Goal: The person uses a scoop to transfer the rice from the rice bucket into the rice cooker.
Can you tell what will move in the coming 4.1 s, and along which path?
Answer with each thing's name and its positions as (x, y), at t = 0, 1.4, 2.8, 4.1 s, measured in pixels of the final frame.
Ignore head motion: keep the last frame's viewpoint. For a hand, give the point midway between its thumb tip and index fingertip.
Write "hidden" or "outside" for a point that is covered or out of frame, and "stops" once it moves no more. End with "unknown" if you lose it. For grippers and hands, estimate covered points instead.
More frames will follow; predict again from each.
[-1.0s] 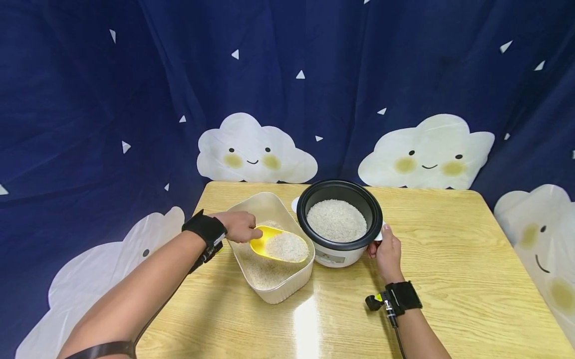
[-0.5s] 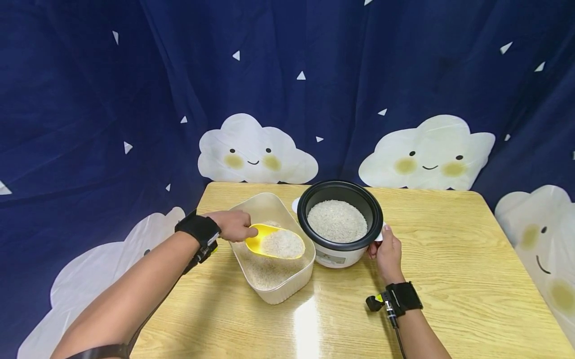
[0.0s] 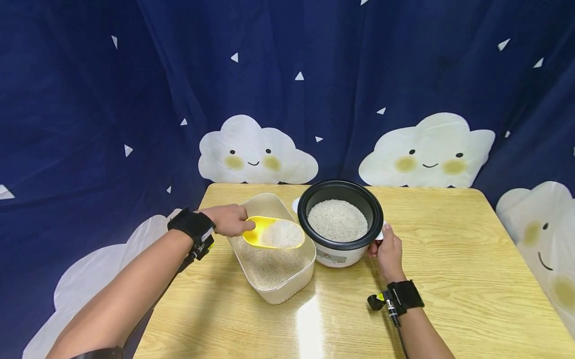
yellow plastic rice scoop: (261, 231) (305, 196) (311, 183) hidden
left hand: (246, 229) (289, 197) (296, 185) unknown

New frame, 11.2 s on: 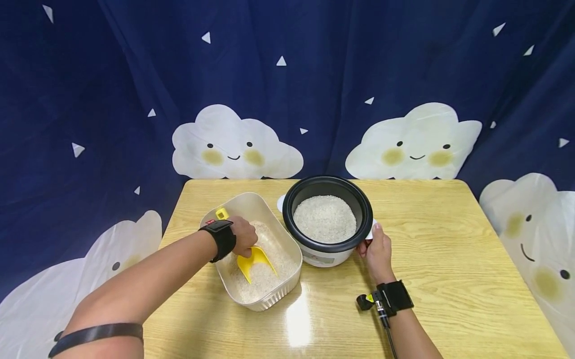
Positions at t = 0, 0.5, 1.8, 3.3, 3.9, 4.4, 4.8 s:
yellow plastic rice scoop: (251, 257) (250, 260) (256, 253) (247, 236) (260, 207) (279, 195) (284, 184)
left hand: (247, 247) (250, 250) (249, 242) (234, 229) (246, 206) (261, 193) (266, 185)

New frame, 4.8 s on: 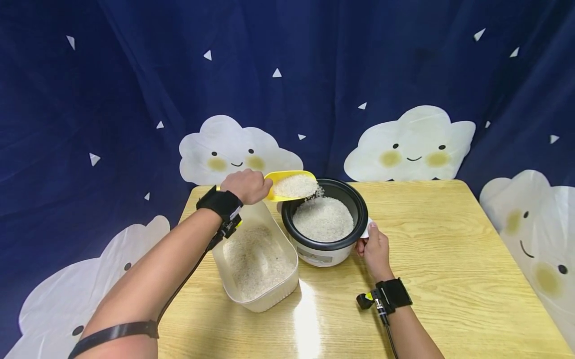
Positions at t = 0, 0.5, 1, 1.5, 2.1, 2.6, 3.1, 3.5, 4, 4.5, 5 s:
yellow plastic rice scoop: (281, 185) (281, 183) (281, 182) (287, 184) (297, 187) (294, 186) (298, 186) (300, 190) (287, 186) (246, 192) (232, 203)
left hand: (264, 187) (264, 186) (265, 185) (270, 186) (280, 187) (275, 186) (280, 187) (285, 189) (267, 189) (226, 196) (214, 206)

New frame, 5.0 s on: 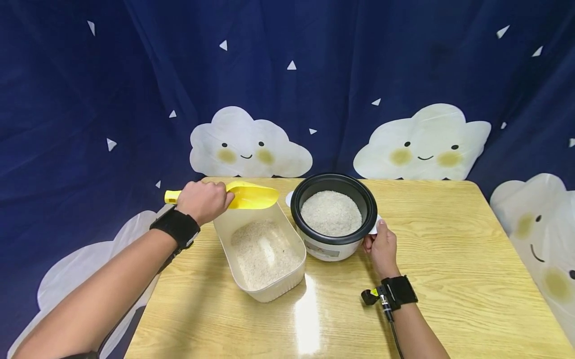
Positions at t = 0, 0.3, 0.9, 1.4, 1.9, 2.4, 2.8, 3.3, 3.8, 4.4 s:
yellow plastic rice scoop: (243, 195) (239, 206) (248, 221) (249, 228) (248, 246) (248, 253) (251, 256) (253, 258) stops
left hand: (225, 197) (224, 206) (235, 216) (236, 219) (243, 235) (243, 243) (247, 246) (250, 249) stops

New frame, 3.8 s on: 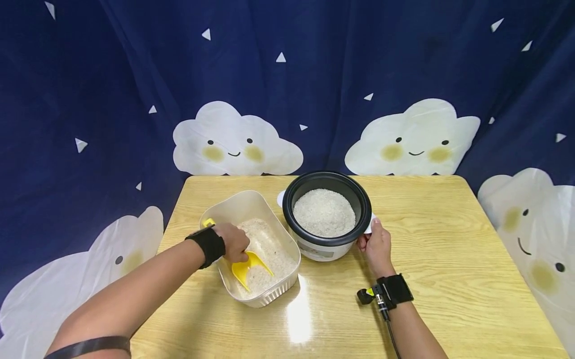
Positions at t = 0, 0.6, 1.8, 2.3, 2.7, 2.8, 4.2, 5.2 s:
yellow plastic rice scoop: (246, 263) (248, 264) (256, 249) (251, 241) (247, 238) (246, 236) (290, 202) (305, 189)
left hand: (242, 256) (243, 255) (248, 239) (239, 232) (237, 230) (235, 229) (273, 201) (292, 189)

